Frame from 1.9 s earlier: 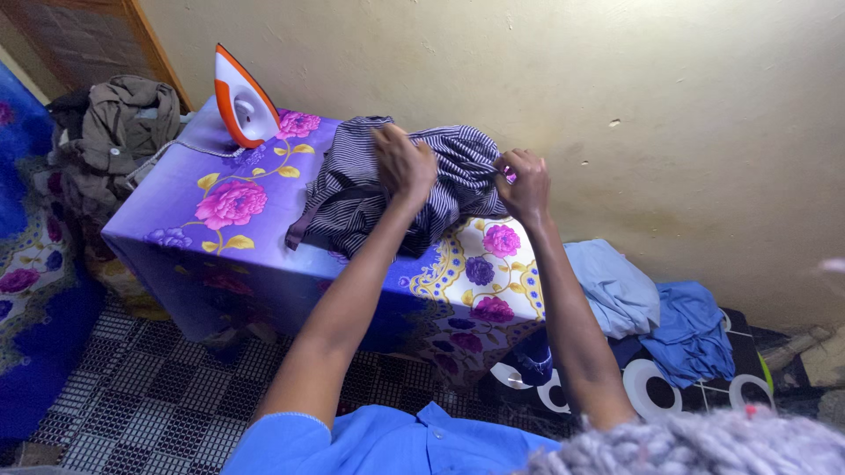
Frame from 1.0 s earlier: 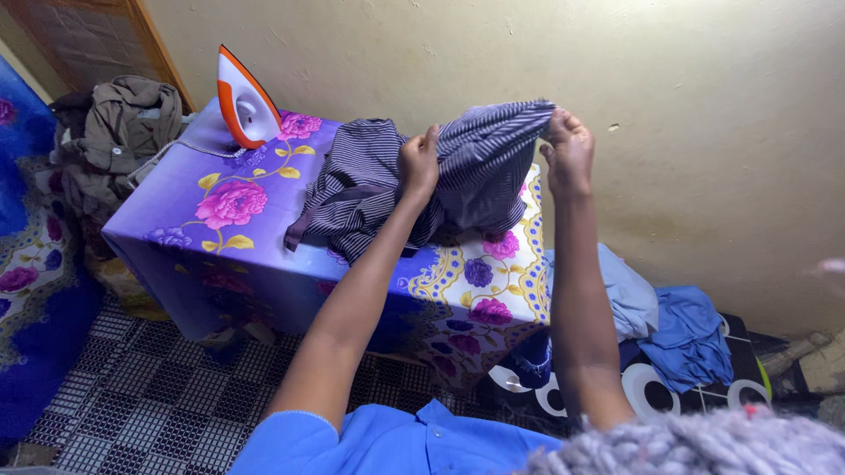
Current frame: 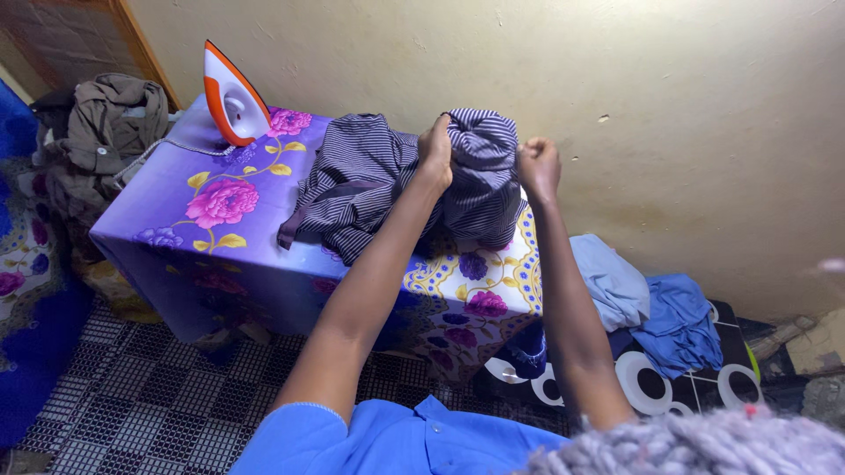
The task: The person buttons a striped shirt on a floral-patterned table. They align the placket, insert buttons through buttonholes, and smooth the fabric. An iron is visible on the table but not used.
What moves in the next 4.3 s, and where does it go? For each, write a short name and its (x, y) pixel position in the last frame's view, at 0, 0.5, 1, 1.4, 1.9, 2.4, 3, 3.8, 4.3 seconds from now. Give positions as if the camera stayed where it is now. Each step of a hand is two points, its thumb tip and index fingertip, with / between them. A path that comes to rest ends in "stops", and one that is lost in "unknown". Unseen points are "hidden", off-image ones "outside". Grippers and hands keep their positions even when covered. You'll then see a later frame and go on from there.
dark striped shirt: (400, 178) (398, 184) (406, 181) (402, 178) (403, 179) (414, 181) (395, 161) (403, 171) (400, 171)
left hand: (444, 116)/(449, 125) (463, 131)/(443, 139) (486, 152)/(478, 148) (469, 131)/(482, 138) (490, 155)/(479, 136) (467, 168)/(477, 194) (452, 163)/(446, 159) (488, 228)/(474, 216) (492, 221)/(483, 216)
right hand: (524, 141)/(529, 144) (538, 90)/(532, 92) (524, 97)/(513, 98) (522, 130)/(529, 132) (500, 122)/(503, 124) (548, 97)/(543, 110) (532, 130)/(528, 139) (536, 216)/(539, 216) (504, 212)/(503, 221)

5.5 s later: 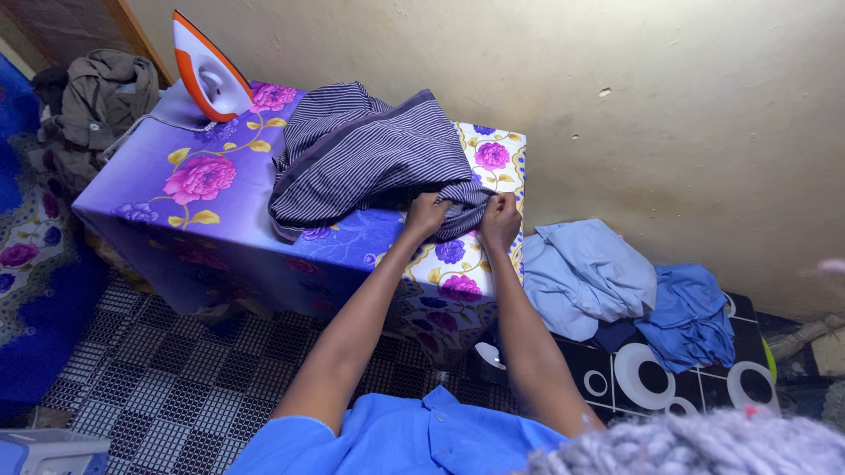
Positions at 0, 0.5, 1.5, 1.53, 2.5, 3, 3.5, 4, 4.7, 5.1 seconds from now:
dark striped shirt: (376, 156) (372, 153) (366, 159) (366, 159) (368, 156) (365, 154) (366, 157) (358, 155) (364, 155) (365, 154)
left hand: (451, 199)/(449, 199) (451, 183)/(454, 186) (435, 139)/(447, 137) (435, 138)/(446, 136) (426, 179)/(388, 174) (451, 160)/(445, 165) (432, 157)/(438, 159) (441, 149)/(452, 156) (437, 158)/(444, 163) (456, 167)/(456, 185)
right hand: (495, 196)/(497, 199) (507, 178)/(491, 186) (463, 172)/(467, 170) (461, 173)/(465, 169) (531, 125)/(536, 130) (473, 185)/(477, 177) (512, 172)/(501, 163) (485, 152)/(483, 173) (476, 181)/(471, 185) (492, 181)/(483, 184)

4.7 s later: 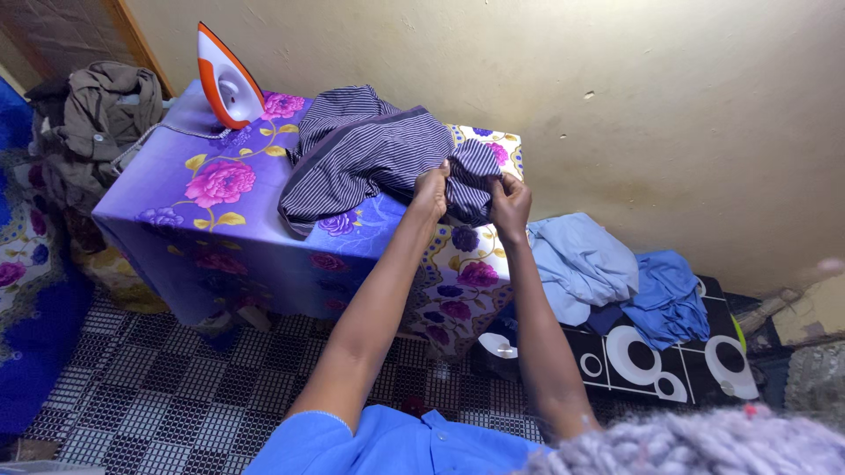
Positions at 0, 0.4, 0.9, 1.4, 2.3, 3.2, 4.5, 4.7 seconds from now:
dark striped shirt: (380, 154) (381, 154) (378, 153) (381, 154) (402, 151) (377, 148) stops
left hand: (448, 158)/(453, 163) (469, 164)/(467, 182) (453, 153)/(461, 162) (455, 145)/(484, 154) (373, 162)/(377, 161) (460, 204)/(464, 207) (474, 216)/(464, 222) (479, 218)/(464, 218)
right hand: (492, 176)/(486, 180) (502, 177)/(495, 180) (496, 173)/(502, 175) (503, 164)/(507, 162) (637, 131)/(630, 145) (476, 198)/(478, 203) (497, 214)/(494, 214) (483, 217)/(481, 221)

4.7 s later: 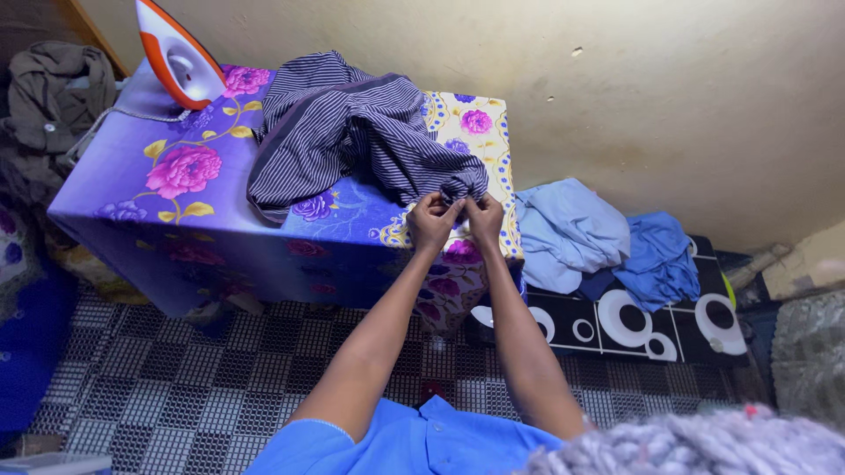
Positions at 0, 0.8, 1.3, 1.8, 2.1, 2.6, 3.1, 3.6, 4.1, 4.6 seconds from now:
left hand: (462, 200)/(446, 201) (418, 186)/(418, 191) (423, 194)/(424, 196) (447, 206)/(446, 181) (432, 181)/(430, 192) (460, 195)/(449, 199) (451, 180)/(459, 190) (451, 166)/(452, 171) (438, 163)/(429, 155) (417, 188)/(388, 177)
right hand: (468, 197)/(466, 201) (489, 194)/(495, 200) (469, 208)/(472, 193) (472, 207)/(469, 189) (467, 206)/(468, 196) (481, 198)/(479, 195) (484, 198)/(480, 186) (474, 176)/(477, 174) (500, 160)/(499, 161) (534, 137)/(535, 140)

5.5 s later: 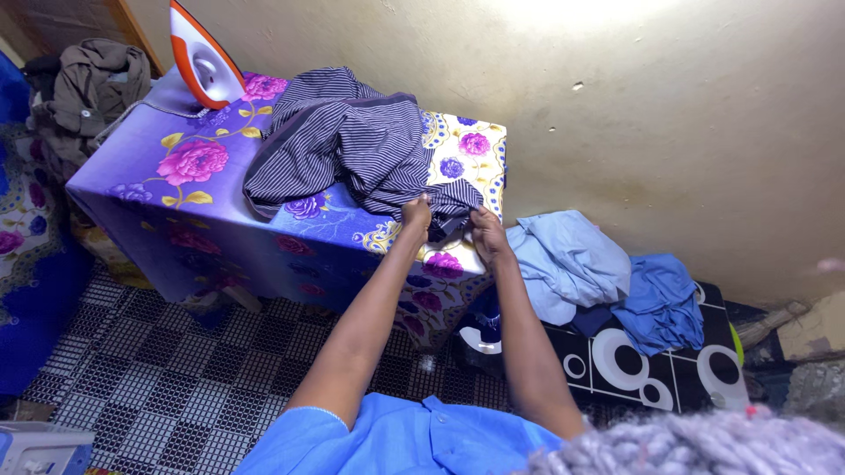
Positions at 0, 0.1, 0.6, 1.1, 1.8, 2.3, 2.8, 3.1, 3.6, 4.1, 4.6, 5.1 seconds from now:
left hand: (427, 190)/(433, 195) (430, 197)/(438, 201) (456, 205)/(452, 199) (447, 200)/(454, 198) (450, 203)/(459, 211) (453, 178)/(453, 194) (454, 174)/(454, 198) (457, 172)/(454, 186) (440, 183)/(416, 172) (400, 217)/(401, 207) (352, 179)/(340, 159) (302, 168)/(296, 165)
right hand: (465, 205)/(463, 199) (479, 205)/(473, 197) (470, 204)/(463, 201) (469, 201)/(459, 206) (470, 196)/(463, 200) (474, 180)/(474, 177) (505, 161)/(500, 164) (486, 168)/(497, 180) (503, 168)/(500, 159) (578, 143)/(573, 130) (554, 122)/(545, 115) (401, 141)/(426, 145)

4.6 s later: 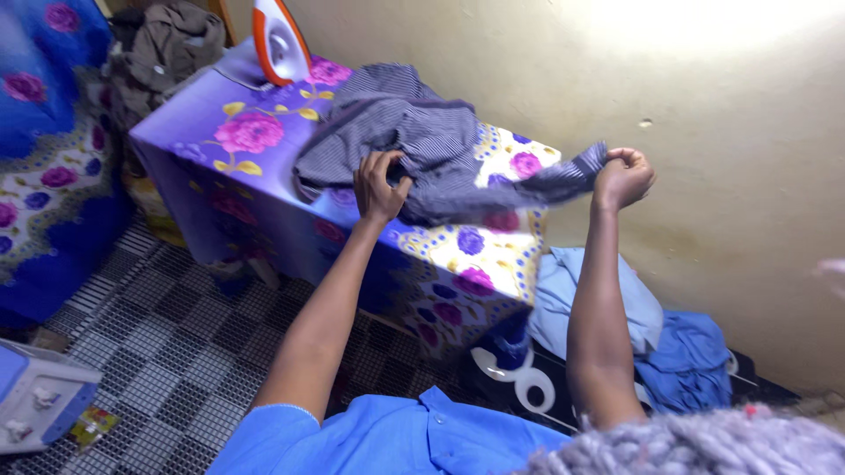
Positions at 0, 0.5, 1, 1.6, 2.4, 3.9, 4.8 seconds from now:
dark striped shirt: (403, 145) (420, 147) (395, 145) (401, 156) (405, 123) (441, 173) (450, 127)
left hand: (406, 178)/(400, 157) (357, 157)/(351, 153) (390, 69)/(363, 53) (343, 100)/(310, 74) outside/(368, 2) (399, 67)/(406, 60) outside/(391, 12)
right hand: (617, 163)/(610, 154) (457, 150)/(479, 159) (367, 145)/(370, 131) (440, 161)/(455, 165) (497, 115)/(500, 103) (569, 172)/(571, 165) (590, 130)/(584, 133)

